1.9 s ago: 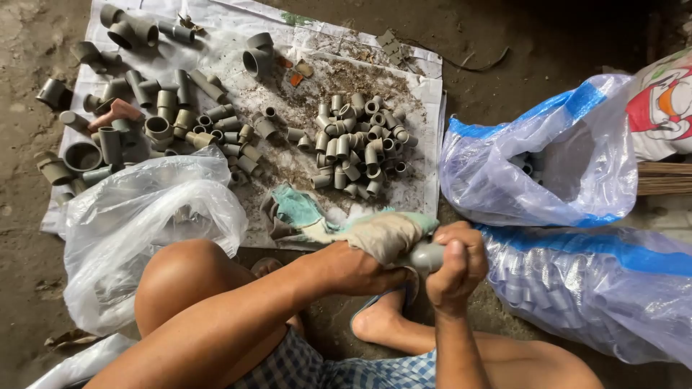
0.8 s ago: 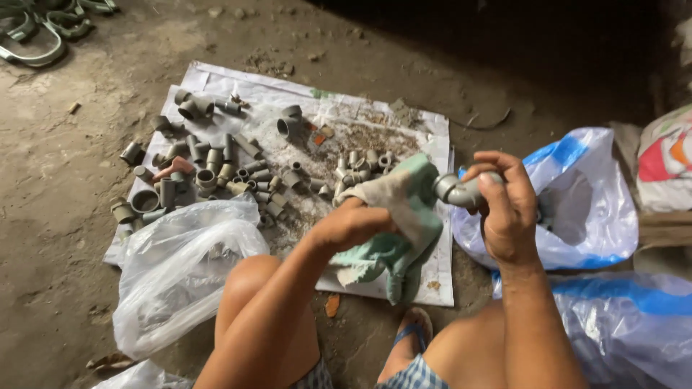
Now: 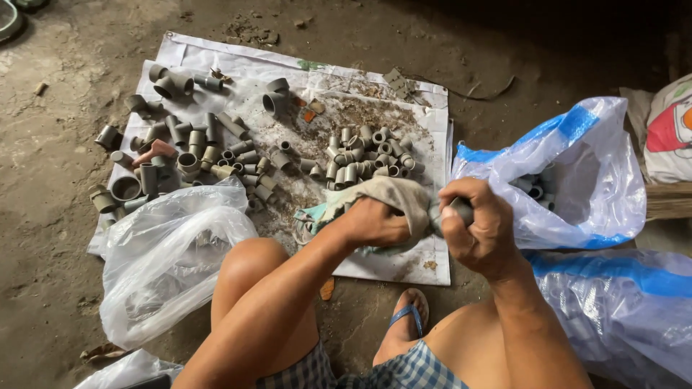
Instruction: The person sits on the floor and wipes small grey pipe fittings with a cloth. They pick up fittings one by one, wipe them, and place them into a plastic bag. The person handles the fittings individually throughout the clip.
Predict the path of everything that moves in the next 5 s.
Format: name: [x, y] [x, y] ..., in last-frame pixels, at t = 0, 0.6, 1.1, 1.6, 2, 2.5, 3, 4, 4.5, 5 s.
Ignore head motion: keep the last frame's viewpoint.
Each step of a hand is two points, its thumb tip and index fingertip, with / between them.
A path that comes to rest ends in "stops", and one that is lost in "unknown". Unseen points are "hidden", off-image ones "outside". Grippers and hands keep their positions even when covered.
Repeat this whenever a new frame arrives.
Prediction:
green and beige cloth: [381, 203] [398, 186] [391, 184] [384, 176] [396, 203] [360, 177] [353, 190] [427, 213] [417, 247] [412, 224]
grey pipe elbow fitting: [452, 213] [450, 178] [455, 155] [446, 166] [458, 185] [438, 173] [434, 179] [403, 161] [403, 177] [464, 202]
left hand: [449, 227]/[438, 218] [444, 191]/[444, 189] [424, 201]/[429, 201] [420, 185]/[431, 182] [431, 193]/[444, 187] [404, 167]/[412, 170] [422, 182]/[426, 180] [403, 170]/[413, 182] [399, 170]/[413, 193] [417, 177]/[419, 187]
right hand: [447, 207]/[442, 195] [485, 174]/[460, 173] [467, 169]/[451, 182] [463, 172]/[426, 201] [467, 166]/[437, 207] [436, 194]/[456, 161] [429, 189]/[450, 159] [456, 180]/[452, 181] [415, 225]/[455, 170] [442, 215]/[471, 187]

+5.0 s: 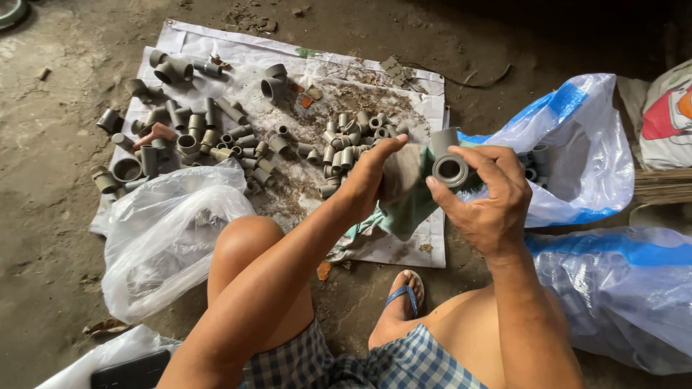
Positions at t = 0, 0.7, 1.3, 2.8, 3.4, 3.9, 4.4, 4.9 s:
green and beige cloth: [402, 192] [410, 197] [403, 195] [368, 171] [363, 173] [363, 173] [360, 179] [357, 185]
grey pipe elbow fitting: [449, 162] [461, 168] [467, 165] [429, 167] [428, 167] [432, 168] [435, 168] [438, 171]
left hand: [405, 144]/[409, 158] [461, 189]/[444, 205] [444, 189]/[446, 194] [423, 154]/[429, 148] [425, 158]/[429, 151] [427, 163]/[430, 152] [434, 169]/[435, 155] [434, 173]/[435, 160]
right hand: [428, 176]/[455, 148] [475, 182]/[475, 145] [471, 159]/[479, 140] [443, 170]/[449, 165] [434, 173]/[441, 167] [436, 172]/[443, 167] [437, 171]/[446, 165] [438, 175]/[448, 168]

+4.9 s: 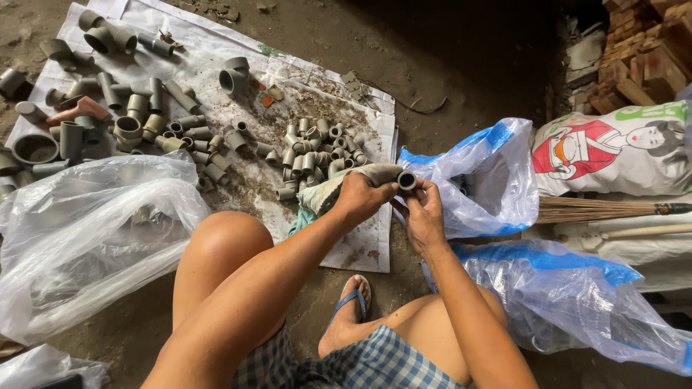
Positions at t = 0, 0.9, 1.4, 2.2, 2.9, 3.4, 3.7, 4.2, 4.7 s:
green and beige cloth: [333, 189] [328, 195] [328, 196] [331, 199] [327, 200] [325, 202] stops
grey pipe elbow fitting: [407, 183] [403, 185] [401, 185] [423, 187] [419, 188] [413, 190] [414, 185] [409, 185] [407, 186]
left hand: [406, 185]/[406, 173] [404, 189]/[403, 178] [406, 192]/[401, 182] [413, 192]/[422, 177] [415, 185]/[418, 180] [410, 180]/[411, 180] [416, 191]/[417, 181] [412, 194]/[410, 185] [410, 196]/[410, 186]
right hand: [404, 186]/[413, 181] [401, 189]/[410, 184] [403, 191]/[412, 184] [425, 191]/[433, 184] [423, 192]/[432, 185] [421, 197]/[430, 188] [422, 193]/[430, 188] [417, 194]/[424, 189] [412, 194]/[421, 188]

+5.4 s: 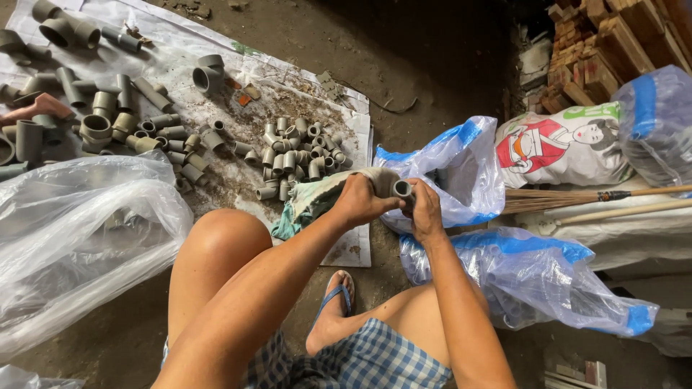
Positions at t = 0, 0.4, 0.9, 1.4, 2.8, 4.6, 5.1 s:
green and beige cloth: [322, 194] [331, 203] [330, 204] [329, 205] [324, 205] hidden [434, 241]
grey pipe elbow fitting: [402, 191] [403, 195] [406, 197] [405, 199] [381, 165] hidden hidden
left hand: [410, 201]/[398, 192] [416, 215]/[395, 202] [418, 217]/[400, 206] [417, 219]/[399, 207] [334, 165]/[333, 164] [96, 238]/[85, 244] [247, 69]/[256, 77]
right hand: [411, 188]/[399, 184] [412, 167]/[401, 176] [409, 170]/[403, 175] [409, 173]/[402, 176] [369, 177]/[391, 157] unknown

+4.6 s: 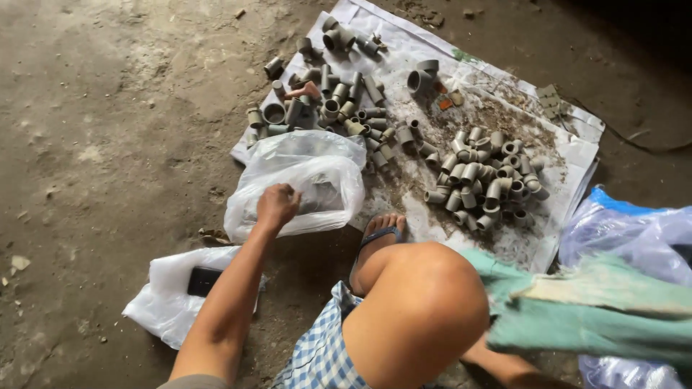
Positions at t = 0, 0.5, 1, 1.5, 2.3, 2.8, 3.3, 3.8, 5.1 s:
green and beige cloth: hidden [640, 347] [653, 344] [641, 325] [603, 230] [528, 278] [589, 241] [623, 202] [617, 225]
grey pipe elbow fitting: hidden hidden [470, 223] [497, 219] [637, 192] [540, 143] [590, 198] hidden [621, 163]
left hand: [300, 193]/[293, 195] [458, 80]/[464, 88] [482, 233]/[460, 223] [499, 223]/[490, 217] [649, 186]/[624, 202] [521, 115]/[515, 137] [579, 164]/[568, 181] [562, 149]/[553, 178] [596, 130]/[599, 156]

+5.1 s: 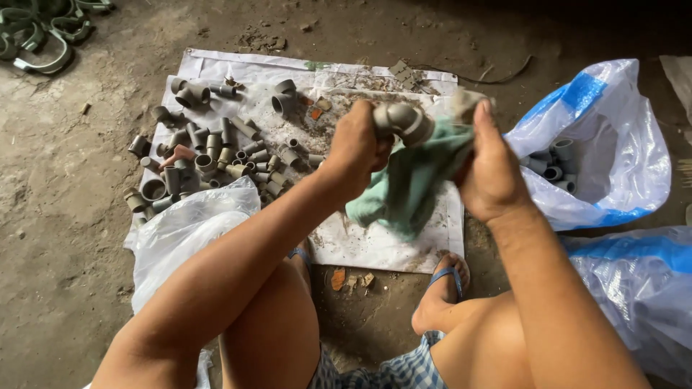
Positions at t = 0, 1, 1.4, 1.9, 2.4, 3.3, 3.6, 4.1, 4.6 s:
green and beige cloth: [416, 173] [398, 199] [390, 211] [399, 212] [385, 246] [421, 203] [394, 182] [331, 233] [480, 166]
grey pipe elbow fitting: [402, 120] [405, 115] [408, 116] [411, 102] [359, 88] [399, 154] [388, 142] [372, 122] [377, 124]
left hand: [370, 101]/[385, 121] [409, 119]/[387, 119] [408, 129]/[390, 112] [408, 136]/[405, 129] [336, 81]/[360, 94] [406, 109]/[406, 128] [396, 109]/[402, 140] [348, 82]/[359, 107] [384, 151]/[370, 116]
right hand: [483, 106]/[448, 98] [424, 140]/[405, 132] [399, 153]/[381, 150] [416, 125]/[407, 102] [381, 216]/[377, 209] [408, 181]/[428, 122] [412, 153]/[410, 143] [340, 212]/[344, 219] [582, 105]/[535, 84]

